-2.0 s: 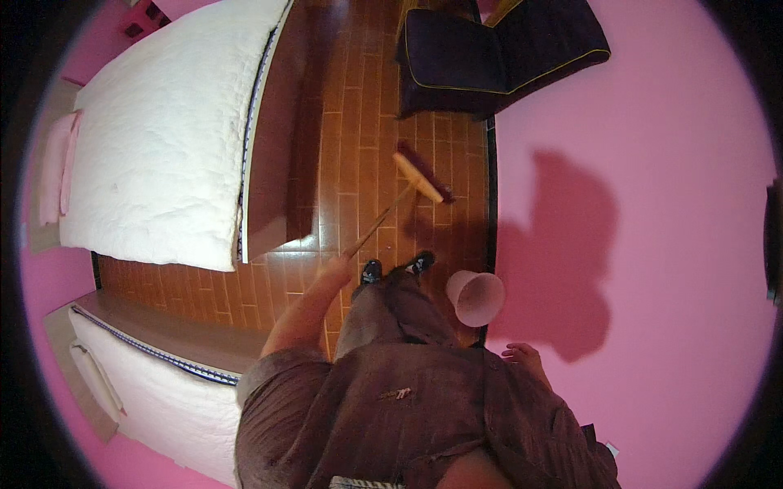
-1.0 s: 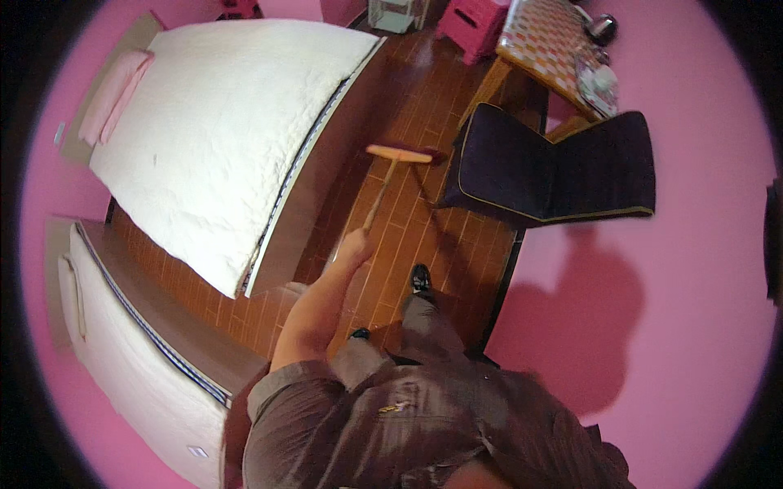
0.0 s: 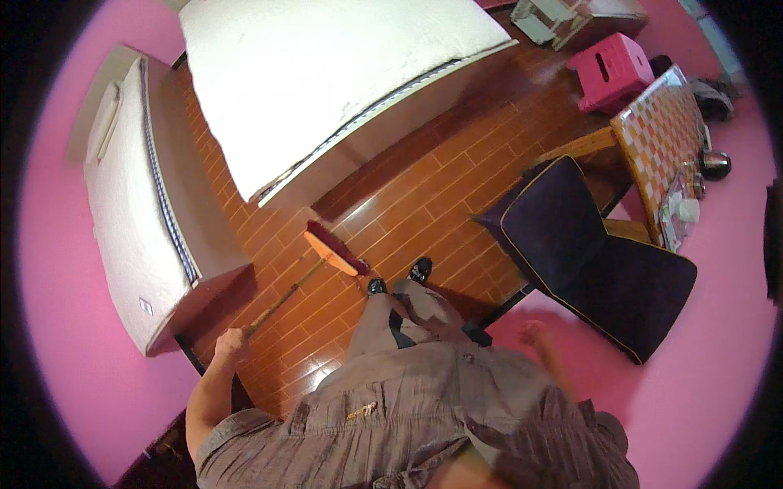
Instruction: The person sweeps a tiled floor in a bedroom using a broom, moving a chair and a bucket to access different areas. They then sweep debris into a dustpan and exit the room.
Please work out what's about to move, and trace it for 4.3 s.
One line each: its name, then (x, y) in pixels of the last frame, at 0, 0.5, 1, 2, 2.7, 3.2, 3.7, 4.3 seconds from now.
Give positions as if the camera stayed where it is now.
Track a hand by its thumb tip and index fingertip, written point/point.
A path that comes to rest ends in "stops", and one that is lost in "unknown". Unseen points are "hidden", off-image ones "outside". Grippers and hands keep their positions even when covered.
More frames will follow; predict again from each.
broom with orange head, red bristles and yellow handle: (328, 257) (374, 202) (278, 309) (244, 323) (251, 352) (270, 381) (243, 329) (196, 207)
left hand: (246, 343)/(251, 331) (309, 290)/(313, 277) (249, 398)/(250, 392) (364, 433)/(366, 429) (382, 407)/(385, 404) (374, 411)/(377, 408) (340, 403)/(343, 401) (274, 367)/(276, 368)
right hand: (528, 326)/(525, 323) (534, 316)/(530, 313) (486, 308)/(483, 308) (330, 237)/(338, 235) (304, 375)/(303, 374) (325, 412)/(321, 413) (296, 370)/(296, 368) (221, 246)/(225, 248)

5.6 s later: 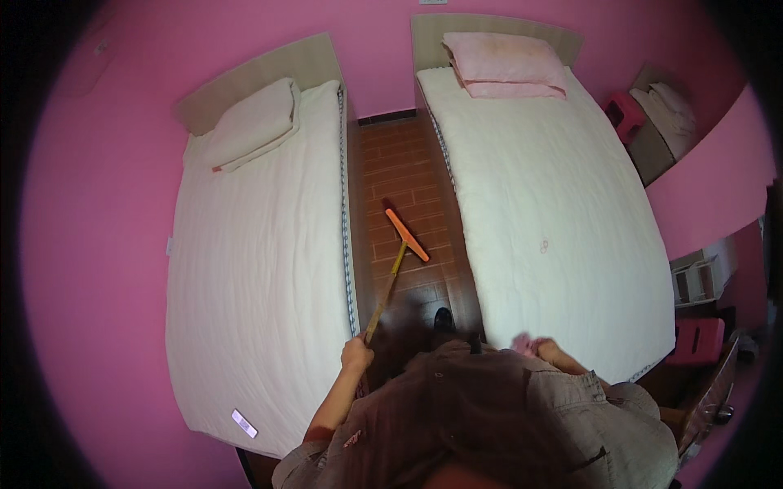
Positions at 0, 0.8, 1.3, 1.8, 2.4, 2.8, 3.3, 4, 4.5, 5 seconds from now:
broom with orange head, red bristles and yellow handle: (405, 240) (384, 106) (385, 95) (393, 138) (390, 109) (391, 107) (398, 178) (395, 131) (392, 156) (371, 102)
left hand: (364, 351)/(364, 334) (367, 162)/(368, 158) (387, 144)/(382, 139) (366, 209)/(360, 199) (366, 161)/(365, 159) (382, 155)/(377, 151) (342, 239)/(346, 234) (371, 192)/(368, 184) (321, 198)/(328, 196) (362, 145)/(362, 147)
right hand: (531, 346)/(527, 347) (496, 253)/(494, 260) (480, 226)/(480, 236) (505, 223)/(502, 230) (521, 256)/(518, 262) (486, 219)/(484, 228) (542, 268)/(539, 273) (497, 237)/(494, 246) (499, 239)/(496, 246) (496, 246)/(496, 254)

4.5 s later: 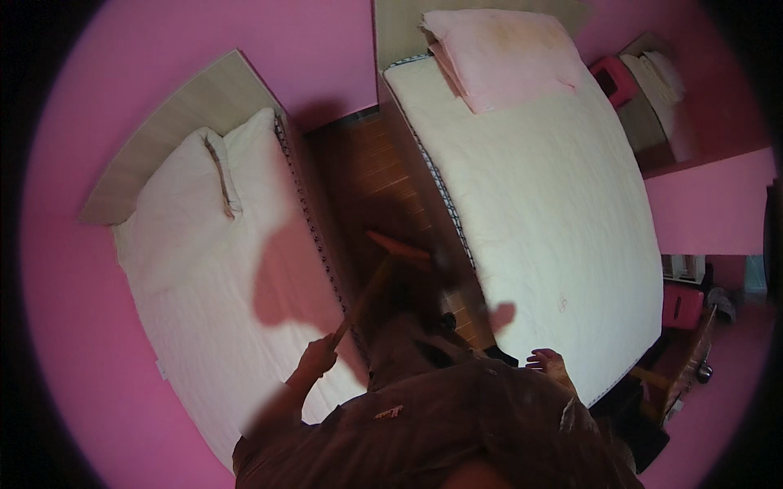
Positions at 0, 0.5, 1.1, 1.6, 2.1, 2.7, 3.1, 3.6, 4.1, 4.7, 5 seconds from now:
broom with orange head, red bristles and yellow handle: (395, 251) (334, 147) (386, 278) (442, 381) (419, 317) (351, 149) (338, 128) (373, 207) (429, 344) (412, 319) (428, 378)
left hand: (334, 348)/(336, 333) (342, 222)/(341, 220) (392, 379)/(383, 365) (433, 459)/(425, 449) (415, 415)/(408, 402) (349, 247)/(343, 235) (359, 207)/(350, 200) (381, 325)/(362, 305) (440, 433)/(433, 422) (432, 399)/(420, 388) (443, 455)/(429, 447)
right hand: (539, 354)/(534, 354) (538, 371)/(535, 369) (554, 356)/(550, 354) (557, 366)/(553, 367) (565, 356)/(562, 355) (551, 352)/(547, 354) (527, 345)/(524, 344) (537, 332)/(534, 332) (560, 338)/(557, 339) (568, 357)/(564, 356) (546, 395)/(542, 393)

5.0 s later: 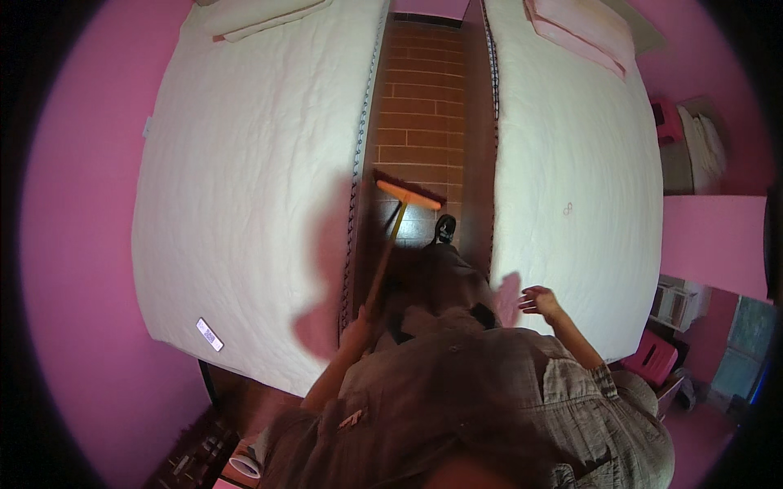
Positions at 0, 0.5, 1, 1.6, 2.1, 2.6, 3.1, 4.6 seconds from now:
broom with orange head, red bristles and yellow handle: (406, 199) (400, 254) (444, 241) (416, 374) (400, 336) (391, 390) (405, 414) (422, 446)
left hand: (373, 323)/(362, 306) (343, 356)/(343, 348) (411, 331)/(407, 317) (371, 456)/(367, 442) (386, 403)/(381, 392) (382, 463)/(376, 457) (401, 471)/(394, 469) outside/(415, 486)
right hand: (528, 291)/(522, 292) (505, 320)/(499, 318) (517, 401)/(513, 400) (530, 398)/(525, 397) (509, 424)/(506, 423) (482, 430)/(478, 430) (535, 411)/(533, 409) (514, 432)/(513, 430)

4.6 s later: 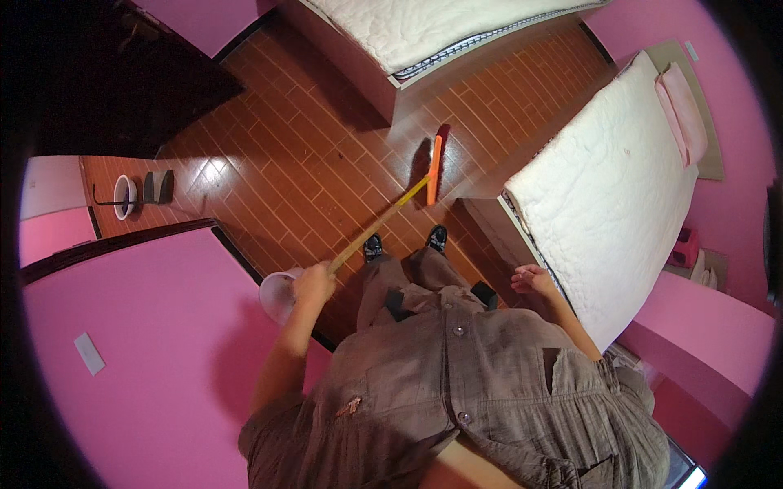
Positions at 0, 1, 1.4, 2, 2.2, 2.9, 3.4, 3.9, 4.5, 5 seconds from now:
broom with orange head, red bristles and yellow handle: (432, 175) (350, 173) (361, 165) (254, 171) (263, 176) (262, 202) (390, 295) (399, 307) (353, 273) (309, 252)
left hand: (330, 277)/(329, 268) (252, 254)/(245, 259) (274, 220)/(268, 222) (222, 301)/(221, 304) (284, 309)/(288, 320) (424, 299)/(417, 300) (529, 355)/(522, 360) (545, 343)/(539, 345) (498, 332)/(484, 335) (445, 304)/(440, 304)
right hand: (521, 270)/(517, 270) (516, 272)/(513, 273) (514, 270)/(512, 271) (481, 215)/(477, 219) (482, 174)/(478, 179) (406, 75)/(411, 83) (412, 185)/(417, 186) (409, 169)/(414, 170) (399, 157)/(403, 159) (391, 140)/(394, 143)

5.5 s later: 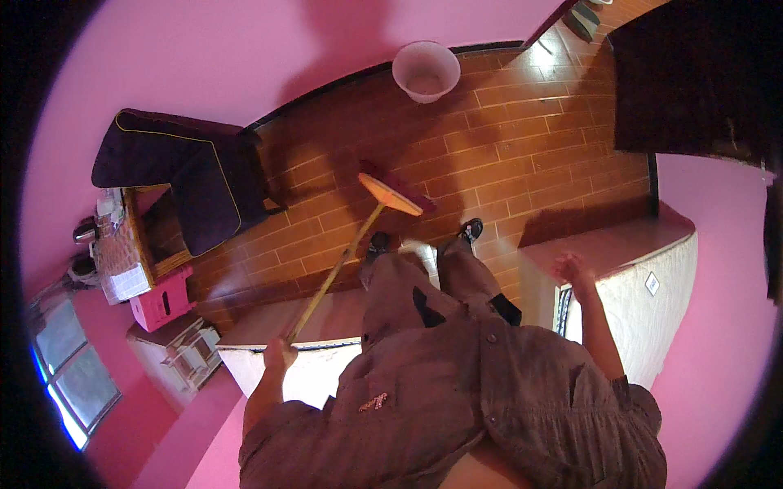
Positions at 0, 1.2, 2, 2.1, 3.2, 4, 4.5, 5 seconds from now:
broom with orange head, red bristles and yellow handle: (385, 198) (321, 208) (269, 163) (262, 166) (260, 131) (307, 150) (277, 206) (281, 209)
left hand: (292, 347)/(286, 339) (302, 344)/(300, 351) (236, 279)/(235, 284) (232, 285)/(231, 290) (237, 228)/(238, 229) (258, 242)/(257, 241) (280, 325)/(282, 326) (277, 342)/(277, 343)
right hand: (568, 256)/(562, 256) (517, 237)/(514, 240) (378, 211)/(381, 215) (380, 208)/(383, 212) (436, 214)/(438, 218) (439, 206)/(442, 209) (429, 149)/(436, 156) (407, 178)/(412, 185)

